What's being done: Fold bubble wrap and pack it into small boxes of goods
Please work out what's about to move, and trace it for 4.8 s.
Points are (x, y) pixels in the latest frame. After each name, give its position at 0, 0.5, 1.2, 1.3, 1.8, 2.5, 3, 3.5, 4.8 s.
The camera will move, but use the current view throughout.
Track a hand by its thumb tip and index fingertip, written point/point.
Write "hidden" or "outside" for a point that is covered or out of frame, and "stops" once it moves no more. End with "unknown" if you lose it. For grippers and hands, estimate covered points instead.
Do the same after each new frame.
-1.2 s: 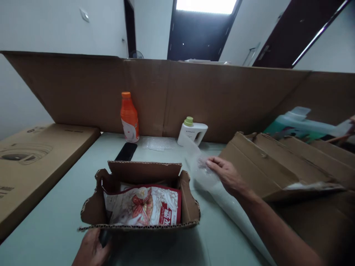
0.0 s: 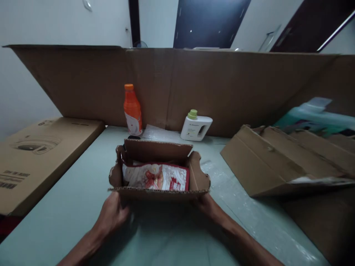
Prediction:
small open cardboard box with red and white packet: (159, 181) (163, 148) (163, 148) (163, 148) (163, 148) (165, 143) stops
long bubble wrap strip: (250, 211) (250, 211) (176, 229) (172, 231) (174, 229) (170, 216) (168, 218) (163, 249) (151, 225)
left hand: (130, 197)/(128, 193) (143, 170)/(138, 156) (137, 226)/(130, 198) (136, 220)/(128, 194) (144, 216)/(146, 211) (148, 158)/(143, 143) (122, 211)/(125, 202) (144, 174)/(148, 162) (133, 261)/(140, 235)
right hand: (185, 191)/(176, 181) (195, 169)/(189, 160) (175, 233)/(167, 229) (164, 236)/(156, 233) (193, 215)/(190, 214) (179, 159)/(178, 153) (196, 221)/(194, 219) outside (162, 254)/(155, 248)

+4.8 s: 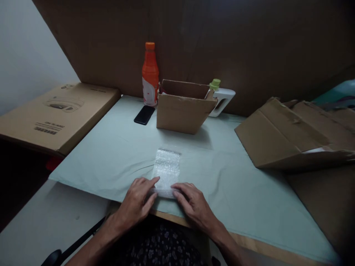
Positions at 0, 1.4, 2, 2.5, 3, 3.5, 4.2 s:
small open cardboard box with red and white packet: (184, 108) (184, 108) (184, 108) (189, 110) (182, 152) (176, 148) (180, 151)
long bubble wrap strip: (166, 176) (164, 183) (184, 179) (223, 170) (228, 146) (171, 161) hidden
left hand: (154, 192)/(160, 177) (153, 180)/(155, 164) (168, 153)/(174, 141) (177, 110)/(178, 114) (142, 158)/(154, 152) (142, 158)/(153, 149) (159, 160)/(152, 145)
right hand: (176, 191)/(171, 188) (170, 181)/(171, 168) (194, 175)/(191, 174) (238, 166)/(236, 164) (231, 136)/(229, 129) (183, 158)/(183, 161) (199, 174)/(201, 164)

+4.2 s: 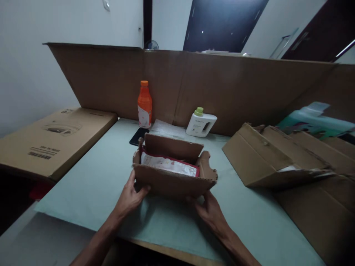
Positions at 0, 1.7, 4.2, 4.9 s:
small open cardboard box with red and white packet: (172, 171) outside outside outside
long bubble wrap strip: hidden hidden outside (182, 130)
left hand: (152, 182)/(146, 167) (186, 221)/(189, 203) (191, 229)/(192, 210) (180, 127)/(174, 129)
right hand: (191, 196)/(192, 185) outside outside (291, 147)/(282, 147)

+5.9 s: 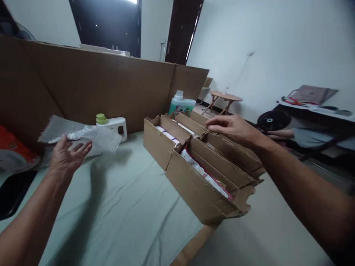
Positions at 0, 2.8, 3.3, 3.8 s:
curled bubble wrap strip: hidden (120, 220) (130, 218) (153, 207)

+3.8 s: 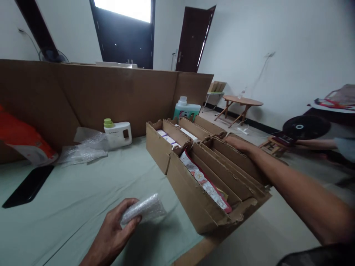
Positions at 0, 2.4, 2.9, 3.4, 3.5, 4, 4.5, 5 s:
curled bubble wrap strip: (143, 209) (116, 211) (117, 204) (103, 202) (83, 196) (60, 150) (67, 154) (57, 160)
folded bubble wrap piece: hidden hidden hidden (153, 109) (124, 129) (99, 141) (108, 146) (113, 144)
left hand: (140, 215)/(142, 210) (107, 200)/(99, 189) (109, 202)/(104, 190) (94, 199)/(92, 188) (70, 193)/(68, 185) (70, 166)/(56, 153) (80, 163)/(78, 152) (50, 206)/(49, 187)

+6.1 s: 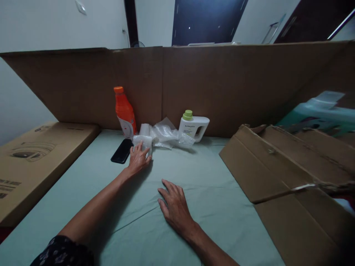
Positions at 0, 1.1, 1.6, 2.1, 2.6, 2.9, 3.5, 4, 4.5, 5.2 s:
small open cardboard box with red and white packet: (305, 225) (305, 225) (305, 225) (245, 237) (152, 256) (158, 246) (168, 166) (168, 166) (163, 173) (163, 173)
curled bubble wrap strip: (143, 143) (137, 149) (137, 149) (137, 149) (137, 149) (137, 149) (137, 149) (136, 148) (103, 229) (135, 263)
left hand: (149, 155)/(149, 149) (141, 218)/(146, 202) (143, 219)/(147, 202) (129, 243)/(131, 209) (117, 250)/(120, 222) (124, 241)/(123, 235) (134, 181)/(132, 161) (131, 153)/(133, 150) (79, 240)/(87, 233) outside

